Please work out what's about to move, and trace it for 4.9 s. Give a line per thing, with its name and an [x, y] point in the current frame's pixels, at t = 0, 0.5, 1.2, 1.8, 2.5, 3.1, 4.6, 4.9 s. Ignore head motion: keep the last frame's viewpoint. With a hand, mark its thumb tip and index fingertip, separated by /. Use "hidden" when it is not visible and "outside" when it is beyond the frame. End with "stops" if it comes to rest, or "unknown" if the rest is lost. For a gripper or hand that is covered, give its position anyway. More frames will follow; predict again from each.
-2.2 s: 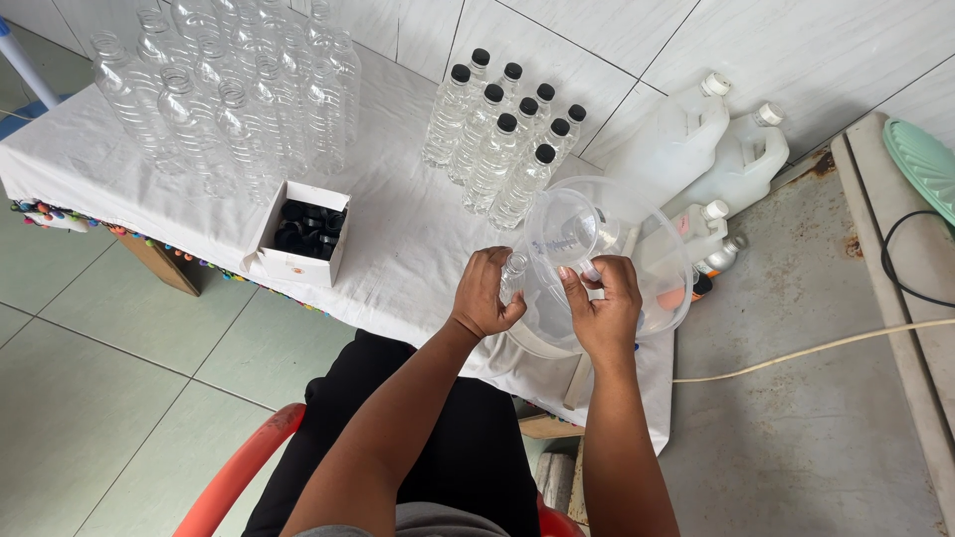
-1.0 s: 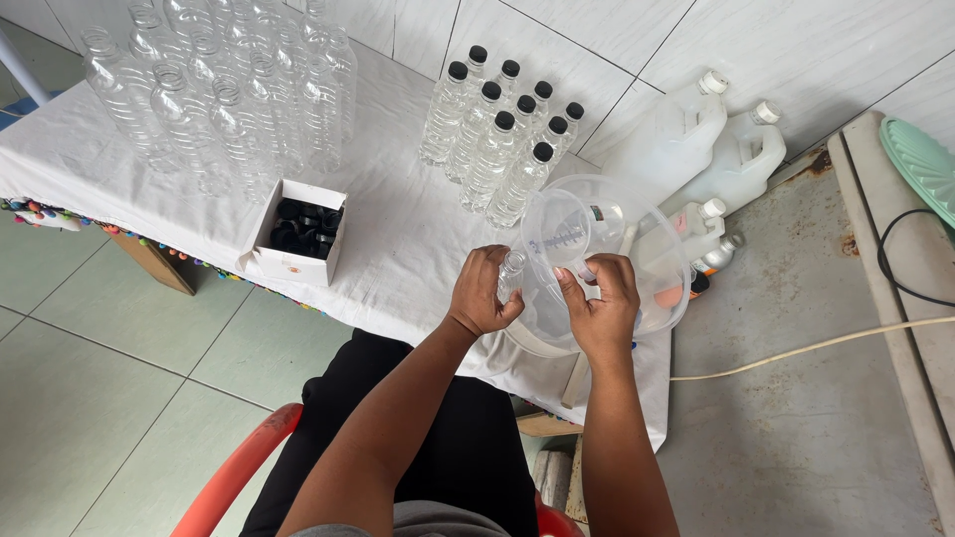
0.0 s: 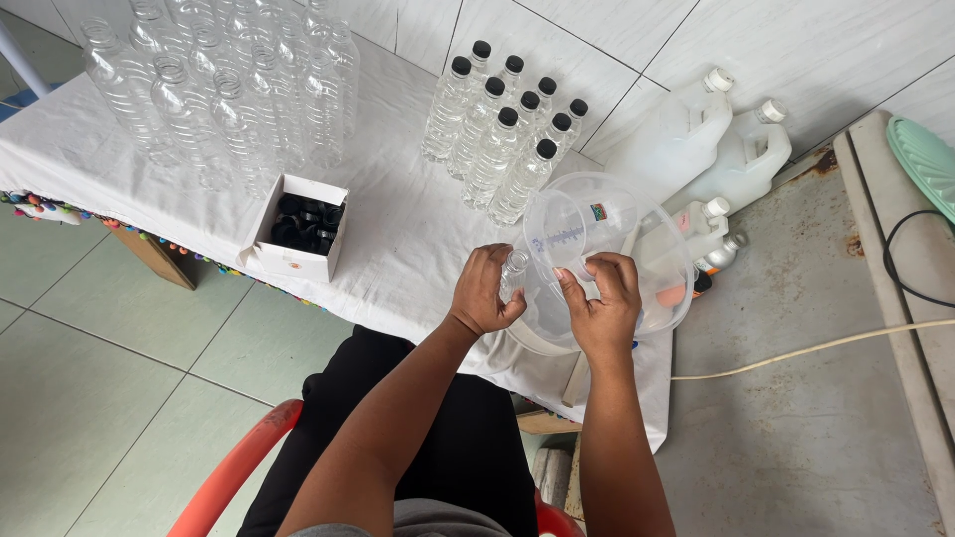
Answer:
clear plastic measuring cup: [569, 227] [568, 227] [568, 227] [566, 228] [566, 229] [565, 230] [556, 259] [587, 221]
right hand: [561, 270]/[585, 276] [558, 271]/[583, 275] [557, 271]/[581, 275] [556, 271]/[580, 277] [557, 270]/[581, 276] [555, 270]/[579, 277] [560, 275]/[568, 273] [612, 243]/[616, 250]

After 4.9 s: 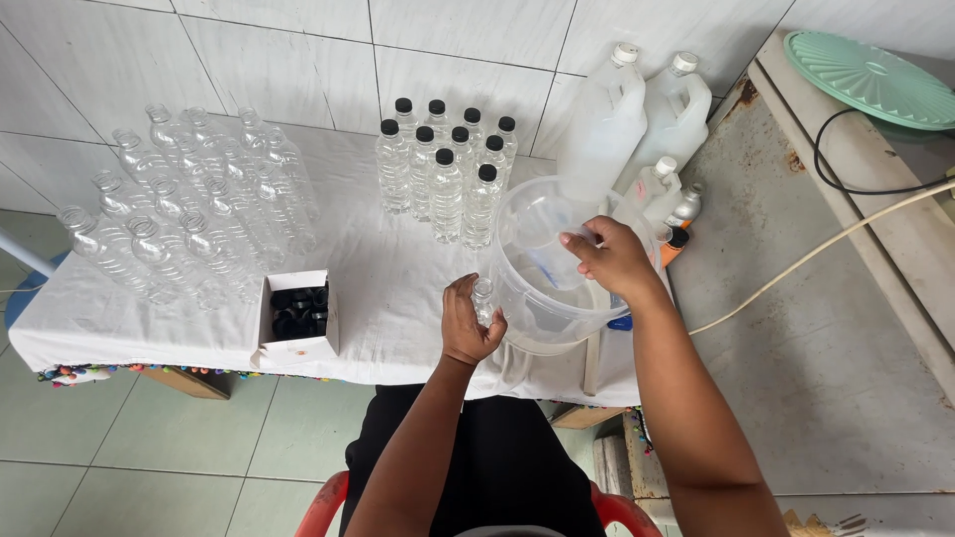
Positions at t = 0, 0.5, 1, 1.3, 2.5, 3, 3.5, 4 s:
clear plastic measuring cup: [540, 227] [523, 233] [515, 241] [513, 244] stops
right hand: [568, 239]/[576, 243] [528, 268]/[545, 266] [525, 278]/[543, 274] [522, 281]/[542, 277] [520, 284]/[539, 281] stops

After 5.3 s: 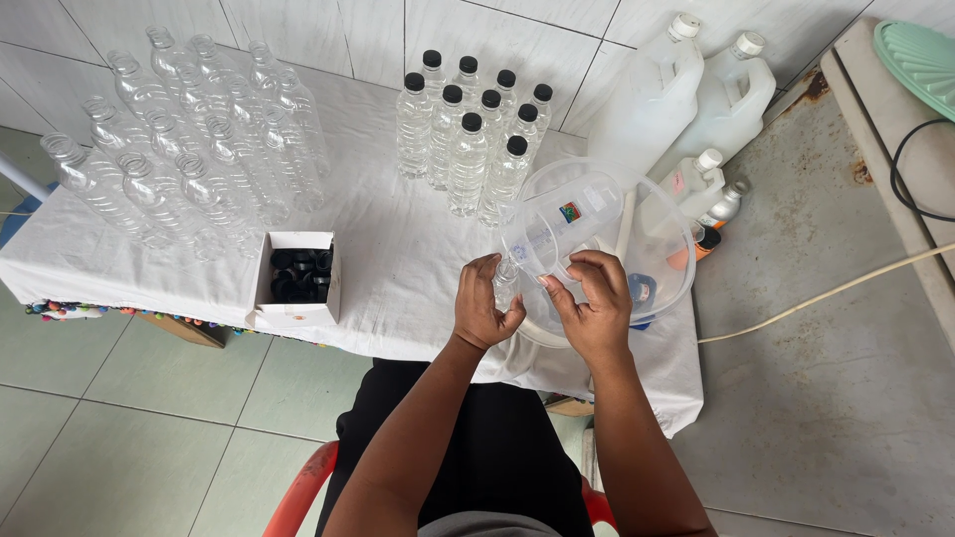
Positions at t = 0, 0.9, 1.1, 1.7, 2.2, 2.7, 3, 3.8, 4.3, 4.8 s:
clear plastic measuring cup: [546, 234] [547, 234] [547, 233] [548, 233] [562, 221] [570, 259] [563, 267] [568, 207] [553, 224] [545, 230]
right hand: [545, 273]/[568, 274] [545, 274]/[567, 276] [546, 273]/[567, 276] [546, 275]/[567, 277] [570, 257]/[591, 264] [589, 272]/[595, 261] [582, 288]/[579, 280] [571, 249]/[596, 248] [552, 267]/[579, 262] [546, 270]/[575, 267]

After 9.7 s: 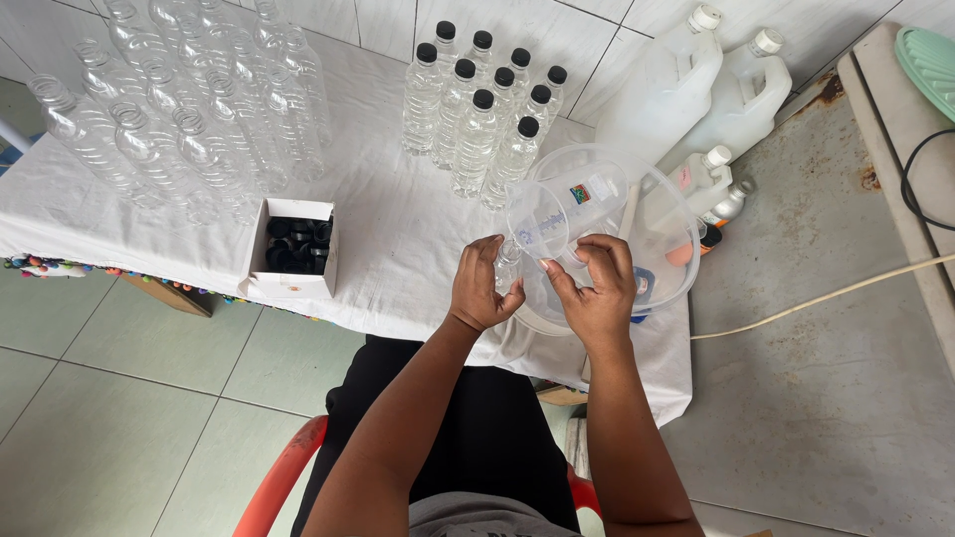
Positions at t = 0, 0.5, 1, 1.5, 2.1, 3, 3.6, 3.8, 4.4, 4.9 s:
clear plastic measuring cup: [552, 215] [552, 214] [551, 214] [552, 216] [554, 214] [553, 216] [555, 215] [556, 216] [556, 216] [573, 199]
right hand: [547, 258]/[575, 258] [546, 258]/[575, 258] [547, 257]/[574, 259] [546, 258]/[575, 260] [546, 256]/[575, 259] [546, 258]/[574, 259] [546, 259]/[574, 262] [547, 259]/[574, 260] [546, 260]/[573, 262] [571, 240]/[599, 242]

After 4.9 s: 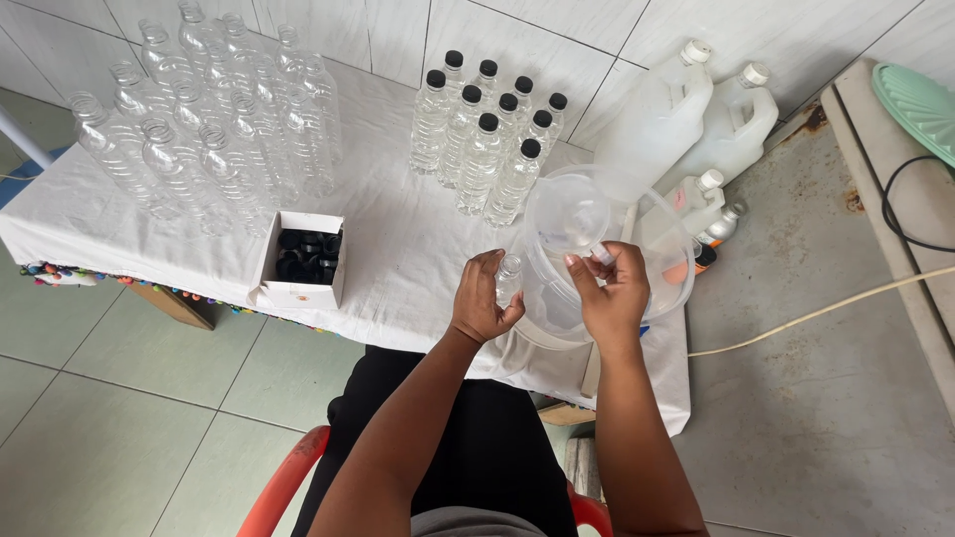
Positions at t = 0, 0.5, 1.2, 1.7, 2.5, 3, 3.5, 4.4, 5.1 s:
clear plastic measuring cup: [570, 216] [578, 237] [559, 274] [568, 223] [564, 223] [559, 227] stops
right hand: [569, 256]/[595, 258] [607, 242]/[608, 243] [566, 296]/[560, 292] [586, 244]/[593, 248] [566, 259]/[589, 267] [560, 264]/[586, 266] stops

